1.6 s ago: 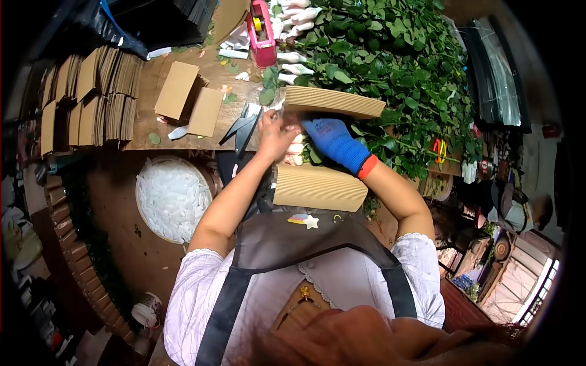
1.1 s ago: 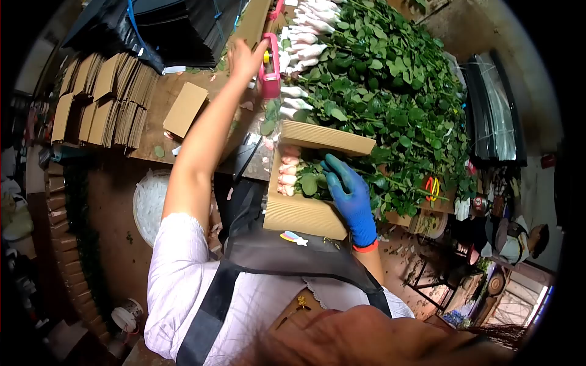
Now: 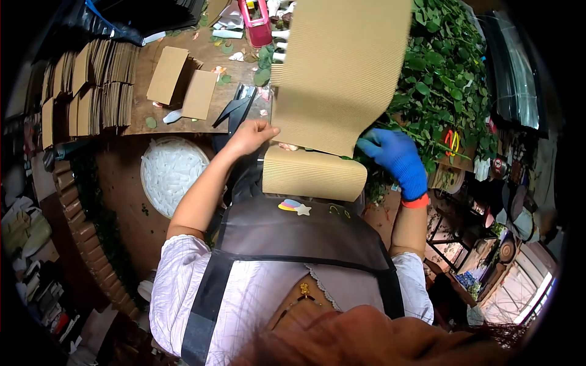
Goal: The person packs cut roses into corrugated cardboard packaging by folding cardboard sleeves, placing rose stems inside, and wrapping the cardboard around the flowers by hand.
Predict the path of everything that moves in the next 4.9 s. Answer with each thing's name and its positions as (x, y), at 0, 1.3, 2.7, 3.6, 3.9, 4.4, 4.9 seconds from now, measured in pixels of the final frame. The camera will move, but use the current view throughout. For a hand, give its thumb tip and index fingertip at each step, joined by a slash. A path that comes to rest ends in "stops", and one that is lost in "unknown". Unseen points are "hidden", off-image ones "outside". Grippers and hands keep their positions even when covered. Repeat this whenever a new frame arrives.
large corrugated cardboard sheet: (339, 73) (324, 58) (326, 74) (327, 80) stops
small cardboard divider: (199, 94) (199, 94) (304, 131) (307, 120) stops
left hand: (278, 132)/(269, 140) (310, 137)/(319, 113) (292, 130)/(293, 123) stops
right hand: (360, 144)/(364, 144) (221, 106)/(206, 94) (314, 122)/(320, 129) (384, 69)/(381, 58) (390, 62)/(391, 58) outside (435, 30)/(431, 19)

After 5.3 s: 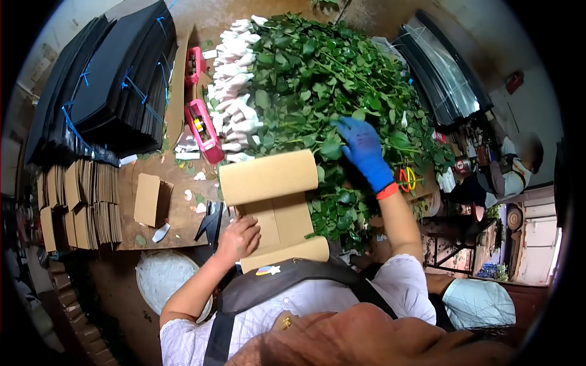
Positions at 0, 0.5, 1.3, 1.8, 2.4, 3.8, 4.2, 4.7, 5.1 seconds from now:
pink rose with leafy stem: (316, 130) (305, 225) (305, 235) stops
pink rose with leafy stem: hidden hidden (306, 110) (289, 185) (304, 225) stops
pink rose with leafy stem: hidden hidden hidden hidden (310, 198) (309, 216) stops
pink rose with leafy stem: hidden hidden hidden hidden hidden hidden (298, 91) (307, 134) (298, 135)
white foam bud sleeve: hidden (252, 233) (259, 243) stops
white foam bud sleeve: hidden hidden (252, 99) (225, 188) hidden (256, 234) stops
white foam bud sleeve: hidden hidden hidden hidden (240, 199) (257, 225) stops
white foam bud sleeve: hidden hidden hidden hidden hidden hidden (250, 96) (240, 122) (247, 124)
left hand: (257, 235)/(258, 228) (264, 249)/(255, 217) (261, 248)/(262, 238) (262, 247)/(253, 213) (261, 247)/(260, 229) (259, 239)/(256, 216) (259, 239)/(258, 220) (257, 236)/(258, 221) (257, 230)/(257, 222)
right hand: (346, 142)/(342, 127) (347, 224)/(339, 218) (339, 130)/(328, 114) (339, 211)/(324, 204) (342, 208)/(347, 179) (336, 170)/(330, 163) (349, 100)/(332, 84) (367, 150)/(356, 130) (334, 138)/(325, 127)

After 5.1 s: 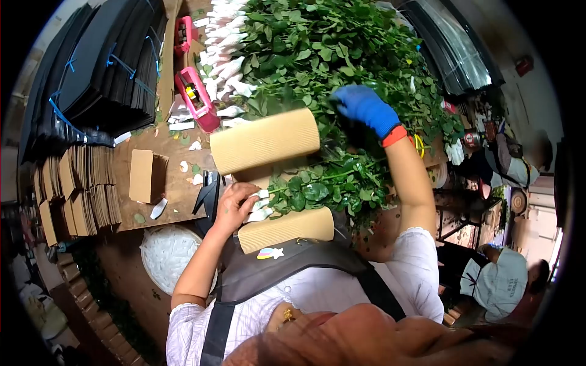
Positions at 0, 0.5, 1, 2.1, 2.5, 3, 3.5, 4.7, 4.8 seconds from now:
pink rose with leafy stem: (313, 182) (313, 182) (313, 182) (313, 182) (313, 182) (313, 182) (313, 182) (273, 184) (273, 184)
pink rose with leafy stem: (298, 96) (281, 78) (294, 188) hidden hidden (264, 168) (265, 172) (236, 191) (236, 191)
pink rose with leafy stem: hidden (264, 70) (242, 210) (235, 193) (239, 186) (233, 187) (229, 195) stops
white foam bud sleeve: (261, 194) (261, 194) (261, 194) (261, 194) (261, 194) (261, 194) (261, 194) (251, 192) (227, 192)
white foam bud sleeve: (241, 87) (232, 86) (242, 211) hidden hidden (243, 186) (211, 202) hidden hidden
white foam bud sleeve: hidden (232, 77) (236, 186) (251, 173) (249, 175) (217, 200) hidden hidden hidden
left hand: (256, 199)/(256, 191) (256, 198)/(255, 190) (253, 193)/(249, 183) (248, 187)/(243, 179) (245, 180)/(239, 177) (221, 191)/(217, 191) (208, 199)/(207, 203) (234, 192)/(234, 193) (218, 194)/(221, 197)
right hand: (337, 99)/(327, 88) (325, 67)/(315, 54) (338, 170)/(326, 157) (271, 175)/(280, 168) (275, 171)/(280, 166) (273, 178)/(279, 167) (278, 178)/(283, 167) (280, 182)/(286, 180) (281, 184)/(286, 181)

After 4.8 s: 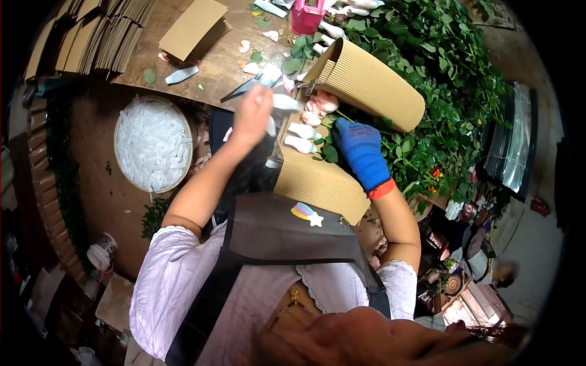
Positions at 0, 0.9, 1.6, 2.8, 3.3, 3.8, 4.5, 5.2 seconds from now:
pink rose with leafy stem: (331, 125) (331, 127) (331, 127) (323, 129) (324, 129) (326, 129) (343, 141) (343, 141)
white foam bud sleeve: (303, 131) (267, 125) hidden hidden hidden hidden hidden hidden
left hand: (277, 98)/(274, 102) (282, 130)/(269, 129) (177, 137)/(166, 133) (307, 138)/(306, 109) (311, 131)/(304, 116) (308, 129)/(309, 115) (311, 129)/(308, 114) (311, 124)/(303, 105)
right hand: (340, 131)/(344, 131) (325, 152)/(336, 148) (321, 151)/(324, 151) (324, 133)/(329, 126) (329, 127)/(334, 113) (321, 138)/(324, 118) (377, 172)/(385, 157) (326, 120)/(331, 119)

